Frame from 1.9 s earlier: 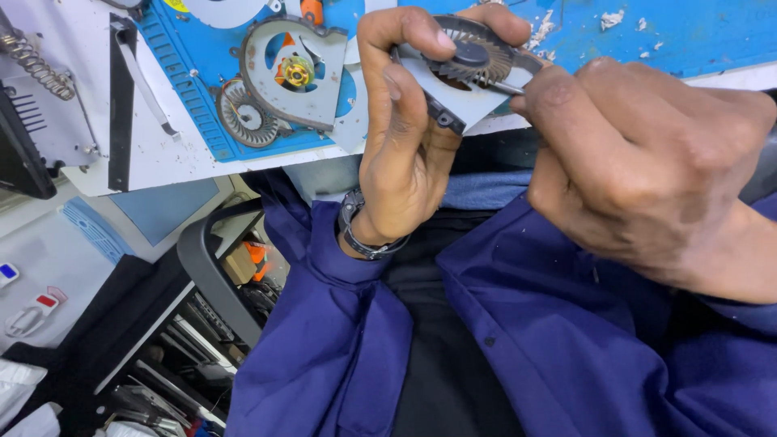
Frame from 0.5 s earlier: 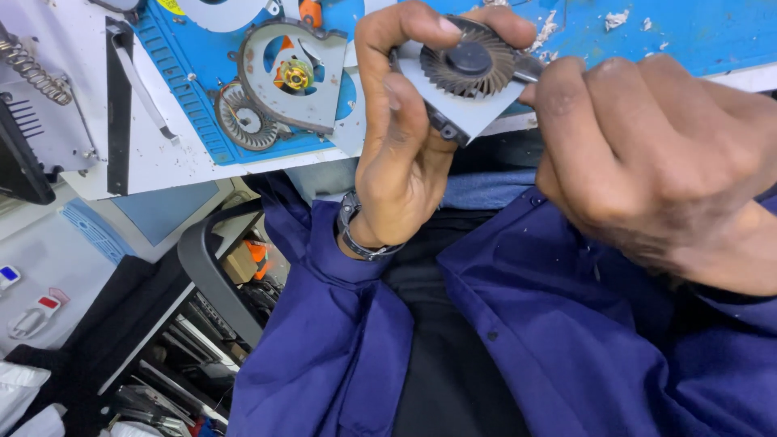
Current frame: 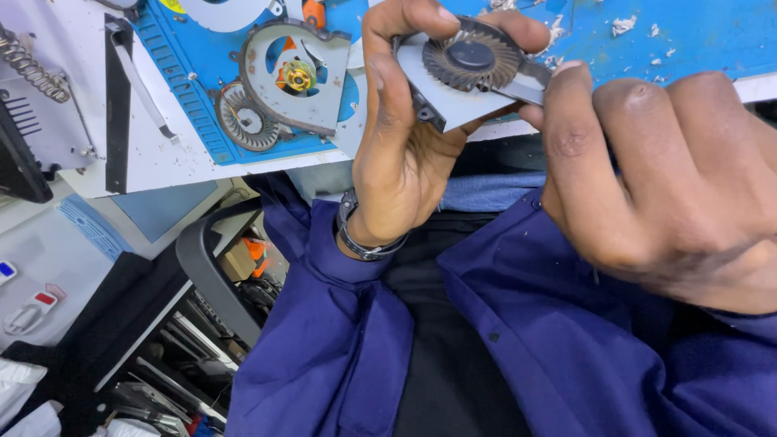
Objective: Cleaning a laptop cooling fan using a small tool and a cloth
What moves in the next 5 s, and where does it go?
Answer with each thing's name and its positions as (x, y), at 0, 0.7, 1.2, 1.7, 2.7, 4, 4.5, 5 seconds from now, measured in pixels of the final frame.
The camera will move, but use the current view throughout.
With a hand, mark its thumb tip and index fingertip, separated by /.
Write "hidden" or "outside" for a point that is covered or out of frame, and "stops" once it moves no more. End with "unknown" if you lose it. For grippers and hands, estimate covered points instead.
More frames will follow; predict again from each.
laptop cooling fan with black rotor: (469, 67) (475, 69) (469, 55) (472, 47) (423, 97) (412, 102) (391, 135) (385, 118)
flat metal pry tool: (524, 92) (526, 89) (539, 88) (544, 76) (520, 116) (527, 96) (510, 126) (500, 111)
left hand: (390, 71)/(448, 33) (402, 62)/(458, 45) (379, 63)/(452, 22) (368, 42)/(470, 1) (414, 107)/(398, 42) (343, 69)/(404, 49) (321, 117)/(381, 93) (318, 94)/(380, 66)
right hand: (545, 120)/(576, 67) (561, 86)/(578, 118) (546, 102)/(593, 77) (560, 92)/(590, 47) (537, 124)/(531, 146) (550, 101)/(540, 81) (516, 135)/(526, 166) (512, 120)/(514, 157)

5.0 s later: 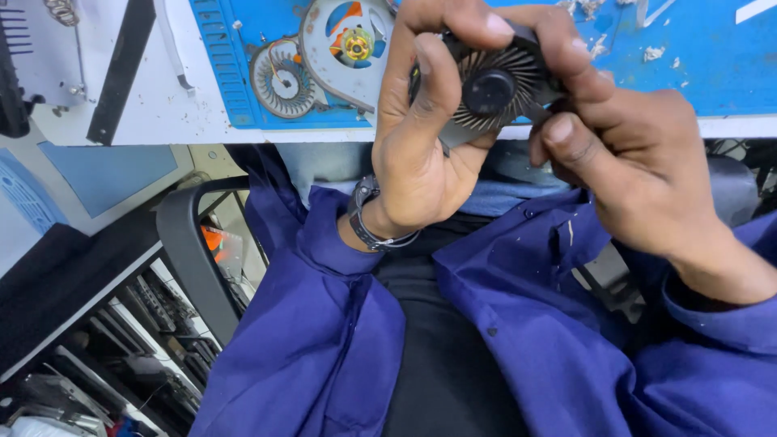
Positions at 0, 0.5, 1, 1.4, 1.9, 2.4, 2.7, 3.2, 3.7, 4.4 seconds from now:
laptop cooling fan with black rotor: (486, 87) (487, 73) (468, 61) (482, 92) (522, 104) (562, 118) (560, 123) (563, 142) (560, 150) (582, 137)
flat metal pry tool: (538, 114) (548, 107) (556, 106) (598, 90) (630, 156) (716, 182) (720, 192) (731, 225) (735, 219) (740, 230)
left hand: (429, 52)/(489, 38) (463, 66)/(491, 5) (504, 106)/outside (523, 108)/(501, 25) (512, 165)/(550, 27) (515, 129)/(544, 34) (559, 142)/(576, 41) (520, 138)/(572, 64) (525, 157)/(573, 93) (517, 150)/(562, 65)
right hand: (552, 122)/(540, 160) (569, 116)/(564, 131) (580, 115)/(572, 130) (622, 106)/(599, 96) (580, 128)/(604, 112) (636, 119)/(648, 133) (681, 115)/(650, 132) (671, 145)/(674, 157) (647, 176)/(686, 155) (647, 177)/(686, 161)

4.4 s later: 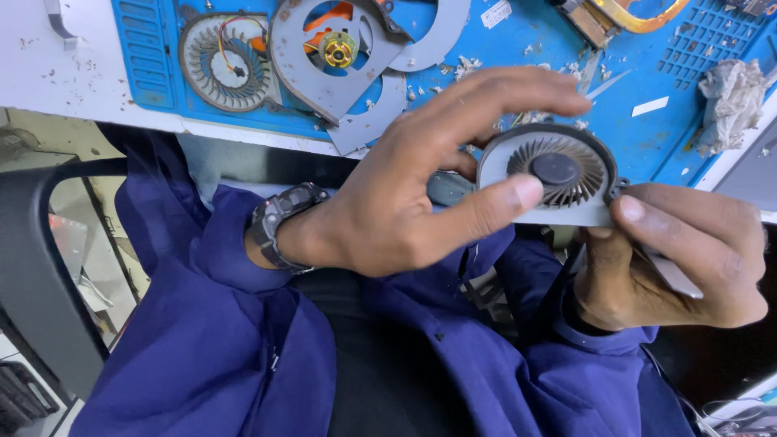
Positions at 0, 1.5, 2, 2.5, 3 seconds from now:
laptop cooling fan with black rotor: (549, 174) (389, 108) (374, 127) (486, 223) (480, 242)
flat metal pry tool: (670, 272) (460, 226) (449, 226) (484, 259) (482, 270)
left hand: (533, 185)/(582, 110) outside outside/(440, 19) (436, 213)/(464, 178) (421, 229)/(459, 208)
right hand: (602, 219)/(632, 209) (488, 259)/(474, 219) (490, 262)/(466, 214) (529, 281)/(485, 228) (519, 287)/(480, 246)

